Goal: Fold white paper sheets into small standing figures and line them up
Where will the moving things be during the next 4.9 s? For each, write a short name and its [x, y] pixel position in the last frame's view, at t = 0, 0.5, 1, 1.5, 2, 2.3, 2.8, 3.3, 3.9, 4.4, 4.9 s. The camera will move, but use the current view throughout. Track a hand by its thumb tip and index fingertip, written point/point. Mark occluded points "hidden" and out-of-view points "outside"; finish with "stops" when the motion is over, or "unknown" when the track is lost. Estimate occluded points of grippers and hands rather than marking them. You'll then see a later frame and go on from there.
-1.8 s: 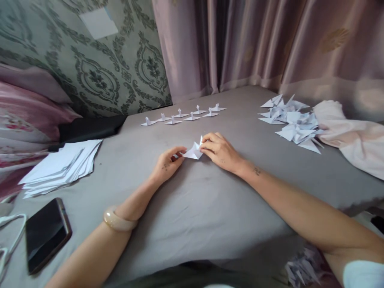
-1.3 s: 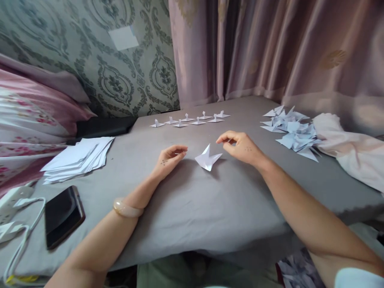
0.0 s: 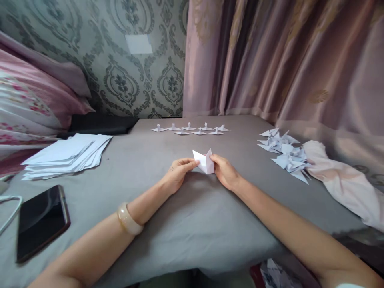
partly folded white paper figure: [204, 163] [186, 152] [190, 157] [193, 159] [194, 162] [194, 162] [193, 162] [193, 164] stops
left hand: [199, 161]/[199, 163] [181, 151]/[183, 155] [186, 153]/[183, 149] [190, 158]/[190, 158] [191, 159]/[192, 160] [192, 160]/[192, 160] [191, 161]/[192, 161] [193, 163]/[193, 163] [192, 165]/[193, 166] [194, 162]/[194, 164] [194, 161]/[193, 162]
right hand: [208, 155]/[205, 159] [192, 154]/[195, 149] [197, 157]/[196, 155] [200, 158]/[198, 156] [199, 159]/[196, 158] [199, 159]/[197, 158] [199, 160]/[197, 158] [199, 162]/[195, 161] [199, 165]/[196, 166] [198, 167]/[194, 163] [198, 162]/[196, 158]

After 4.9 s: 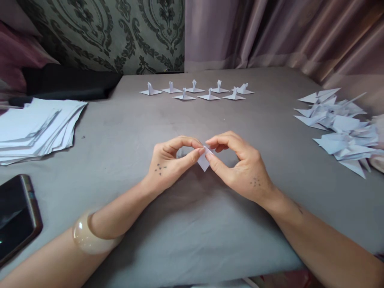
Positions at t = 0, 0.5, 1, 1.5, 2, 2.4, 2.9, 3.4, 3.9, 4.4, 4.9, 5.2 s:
partly folded white paper figure: [205, 159] [203, 156] [205, 149] [204, 149] [207, 149] [209, 151] [203, 155] [207, 143] [210, 144] [205, 149] [205, 153] [206, 154]
left hand: [204, 151]/[202, 152] [201, 147]/[198, 148] [204, 149]/[197, 137] [201, 145]/[198, 141] [202, 147]/[202, 146] [204, 147]/[203, 148] [211, 156]/[208, 155] [206, 148]/[203, 143] [207, 150]/[205, 146] [206, 150]/[203, 149] [208, 151]/[205, 153] [208, 151]/[206, 151]
right hand: [210, 154]/[208, 147] [208, 153]/[209, 153] [210, 148]/[216, 142] [211, 146]/[209, 150] [212, 147]/[214, 151] [213, 146]/[218, 151] [213, 153]/[221, 132] [206, 149]/[205, 145] [207, 151]/[216, 149] [208, 152]/[209, 151] stops

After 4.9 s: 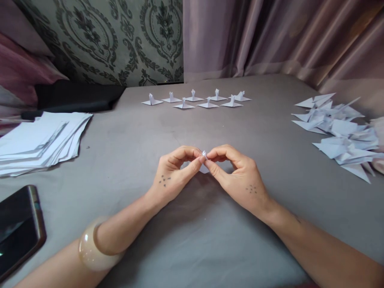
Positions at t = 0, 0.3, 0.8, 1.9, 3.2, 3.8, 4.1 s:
partly folded white paper figure: [204, 162] [204, 163] [204, 164] [208, 160] [194, 142] [197, 148] [198, 152]
left hand: [206, 159]/[204, 161] [206, 159]/[204, 160] [206, 159]/[204, 162] [210, 162]/[202, 152] [197, 146]/[190, 147] [207, 144]/[198, 144] [205, 135]/[200, 144]
right hand: [208, 161]/[208, 161] [208, 163]/[207, 161] [208, 162]/[207, 162] [208, 156]/[206, 156] [191, 136]/[194, 143] [195, 150]/[199, 151] [198, 150]/[201, 152]

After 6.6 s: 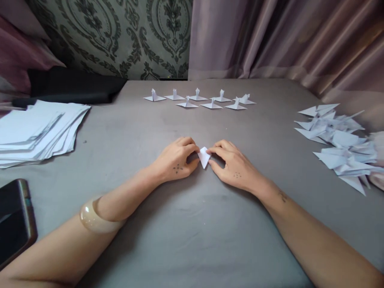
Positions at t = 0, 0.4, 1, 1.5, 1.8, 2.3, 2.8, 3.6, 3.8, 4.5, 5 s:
left hand: [196, 159]/[201, 154] [197, 158]/[201, 156] [197, 155]/[199, 156] [199, 154]/[199, 155] [198, 154]/[200, 153] [198, 150]/[199, 154] [199, 150]/[198, 153] [199, 150]/[198, 150] [201, 150]/[205, 153] [193, 157]/[199, 158] [190, 156]/[204, 156]
right hand: [213, 161]/[206, 154] [212, 155]/[207, 155] [212, 156]/[209, 155] [211, 153]/[209, 156] [212, 156]/[208, 157] [213, 152]/[209, 157] [211, 150]/[210, 155] [210, 151]/[213, 155] [211, 151]/[215, 149] [219, 160]/[205, 155] [222, 161]/[206, 154]

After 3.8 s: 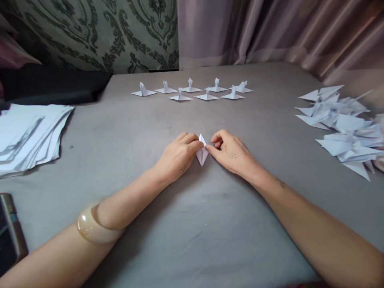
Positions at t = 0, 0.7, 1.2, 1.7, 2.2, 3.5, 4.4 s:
left hand: [198, 147]/[203, 149] [190, 155]/[197, 155] [186, 154]/[201, 153] [191, 158]/[202, 151] [194, 162]/[202, 152] [210, 167]/[202, 149] [207, 149]/[205, 156]
right hand: [209, 147]/[212, 144] [217, 155]/[203, 151] [220, 156]/[203, 150] [219, 161]/[203, 153] [225, 173]/[202, 160] [221, 155]/[204, 147] [212, 145]/[210, 145]

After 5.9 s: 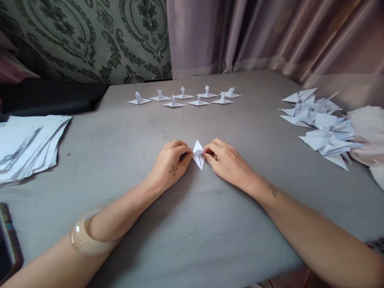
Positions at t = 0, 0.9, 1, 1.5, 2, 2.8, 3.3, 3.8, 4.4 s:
partly folded white paper figure: [199, 154] [199, 155] [199, 155] [199, 154] [199, 155] [199, 155] [198, 155] [199, 155] [195, 134]
left hand: [191, 154]/[193, 156] [193, 153]/[191, 156] [193, 153]/[192, 155] [193, 151]/[192, 155] [193, 151]/[192, 153] [190, 160]/[196, 162] [184, 157]/[193, 160] [199, 155]/[194, 151] [194, 148]/[190, 144]
right hand: [206, 154]/[203, 156] [206, 151]/[205, 155] [206, 152]/[205, 156] [207, 151]/[205, 155] [206, 151]/[207, 154] [214, 162]/[204, 160] [218, 162]/[205, 162] [212, 151]/[204, 150] [211, 147]/[209, 141]

